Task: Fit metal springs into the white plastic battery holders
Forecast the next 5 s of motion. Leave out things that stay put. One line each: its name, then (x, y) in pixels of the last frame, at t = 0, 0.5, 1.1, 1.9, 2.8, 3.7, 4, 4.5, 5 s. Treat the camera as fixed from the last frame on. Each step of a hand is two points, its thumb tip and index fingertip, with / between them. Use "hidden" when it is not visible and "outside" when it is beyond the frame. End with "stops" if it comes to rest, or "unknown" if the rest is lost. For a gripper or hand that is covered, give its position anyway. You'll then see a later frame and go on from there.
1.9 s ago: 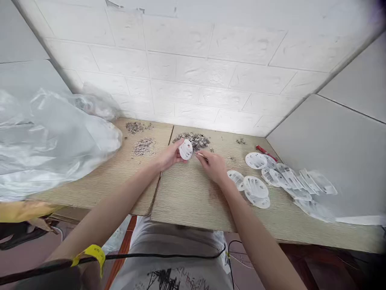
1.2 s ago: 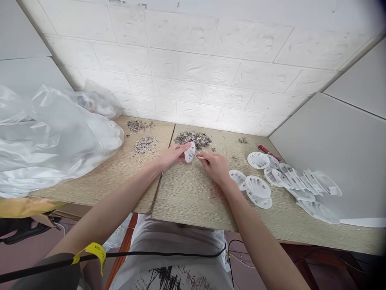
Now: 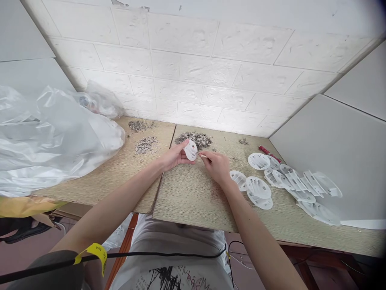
white round plastic battery holder: (191, 150) (192, 151) (194, 157) (194, 154) (199, 156) (201, 161) (200, 162) (201, 162) (198, 165)
thin wooden stick: (203, 156) (202, 158) (199, 161) (206, 157) (209, 151) (210, 151) (210, 151) (210, 151) (207, 153)
left hand: (190, 139)/(196, 147) (191, 141)/(197, 150) (195, 144)/(199, 154) (195, 146)/(200, 152) (198, 158)/(202, 151) (198, 157)/(197, 151) (198, 157)/(197, 150) (200, 157)/(197, 149) (196, 154)/(197, 152)

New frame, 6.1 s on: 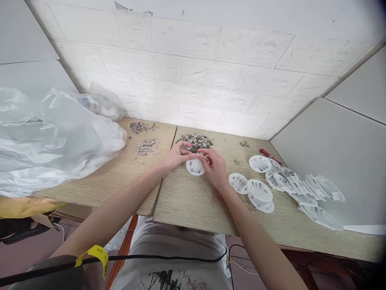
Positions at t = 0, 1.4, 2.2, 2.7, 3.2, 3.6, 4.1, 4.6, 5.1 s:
white round plastic battery holder: (195, 165) (195, 159) (277, 165) (272, 164) stops
white round plastic battery holder: (238, 183) (238, 183) (238, 183) (240, 182) (218, 176) (197, 154) (197, 153) (196, 154) (197, 157)
thin wooden stick: (204, 157) hidden hidden (236, 161) (211, 165) (221, 152) stops
left hand: (199, 155)/(192, 147) (193, 151)/(188, 146) (196, 154)/(194, 150) (197, 155)/(195, 152) (203, 163)/(206, 157) (199, 153)/(199, 152) (195, 153)/(197, 150) (197, 157)/(197, 148) (197, 158)/(195, 151)
right hand: (200, 156)/(197, 152) (189, 167)/(194, 147) (270, 168)/(268, 156) (232, 182)/(233, 164) (217, 171)/(207, 166) (209, 152)/(209, 151) (215, 151)/(213, 154) (209, 153)/(209, 152) (209, 152)/(207, 152)

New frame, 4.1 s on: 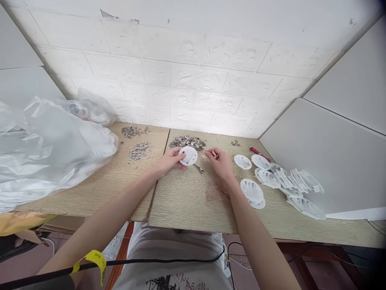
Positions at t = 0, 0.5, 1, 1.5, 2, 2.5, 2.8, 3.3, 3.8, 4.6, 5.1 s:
white round plastic battery holder: (188, 155) (188, 156) (189, 159) (190, 162) (191, 164) (191, 164) (192, 164) (189, 167) (189, 167) (188, 168) (188, 165)
thin wooden stick: (214, 154) (216, 153) (214, 155) (205, 156) (201, 159) (200, 159) (203, 156) (202, 156) (199, 156) stops
left hand: (188, 155)/(190, 152) (190, 158)/(190, 150) (190, 160)/(188, 153) (196, 163)/(192, 157) (196, 163)/(194, 157) (195, 162)/(193, 158) (195, 161)/(192, 158) (194, 159)/(191, 161) (194, 159)/(191, 161) (191, 164)/(190, 162) (191, 156)/(190, 158)
right hand: (207, 152)/(206, 155) (201, 154)/(201, 153) (202, 153)/(200, 153) (199, 158)/(194, 157) (198, 159)/(192, 157) (196, 158)/(193, 159) (195, 157)/(195, 158) (192, 158)/(191, 159) (192, 158)/(192, 162) (189, 160)/(192, 159) (193, 157)/(193, 160)

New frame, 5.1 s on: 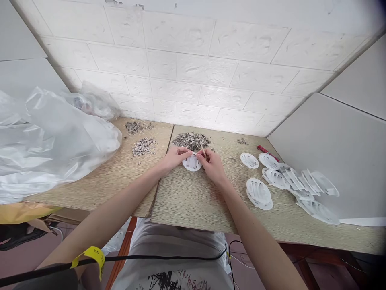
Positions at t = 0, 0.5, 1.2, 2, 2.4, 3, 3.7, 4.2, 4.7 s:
white round plastic battery holder: (192, 162) (192, 156) (190, 151) (192, 155) (190, 156) (192, 156) stops
thin wooden stick: (204, 151) (219, 145) (208, 151) (206, 153) (205, 154) (206, 154) (208, 152) (208, 151) (216, 149)
left hand: (195, 153)/(195, 156) (194, 155)/(193, 152) (189, 150)/(186, 157) (190, 152)/(189, 160) (190, 153)/(190, 153) (190, 152)/(189, 159) (191, 152)/(189, 159) (190, 152)/(188, 159) (196, 153)/(195, 148)
right hand: (197, 154)/(198, 157) (208, 147)/(208, 146) (197, 155)/(197, 156) (194, 155)/(196, 157) (193, 156)/(194, 159) (194, 156)/(196, 157) (196, 154)/(197, 157) (198, 154)/(199, 155) (204, 149)/(205, 150)

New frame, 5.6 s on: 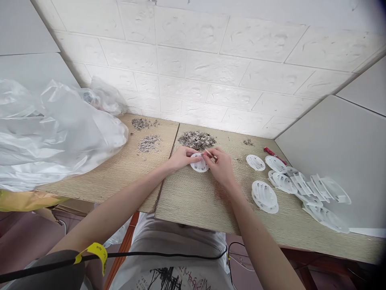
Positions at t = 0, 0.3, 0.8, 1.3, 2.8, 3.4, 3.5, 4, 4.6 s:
white round plastic battery holder: (200, 163) (200, 163) (199, 165) (197, 165) (199, 152) stops
thin wooden stick: (209, 154) (208, 155) (212, 153) (211, 154) (206, 155) (206, 156) (209, 153) (220, 148) (217, 150)
left hand: (206, 159)/(206, 158) (205, 157)/(205, 157) (204, 157)/(203, 159) (200, 160)/(201, 159) (201, 147)/(203, 150) (201, 146)/(202, 149) stops
right hand: (204, 155)/(202, 156) (204, 155)/(202, 157) (200, 156)/(206, 156) (198, 157)/(204, 156) (206, 153)/(201, 154) (204, 154)/(198, 155) (203, 153)/(201, 155) (223, 141)/(216, 149) (210, 147)/(209, 149)

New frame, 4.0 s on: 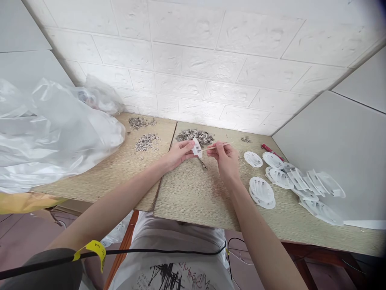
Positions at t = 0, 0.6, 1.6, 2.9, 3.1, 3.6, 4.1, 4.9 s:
right hand: (220, 139)/(213, 147) (207, 145)/(206, 147) (207, 145)/(205, 148) (209, 143)/(207, 146) (209, 144)/(207, 146) (208, 146)/(206, 149) (214, 142)/(210, 147) (212, 144)/(209, 147)

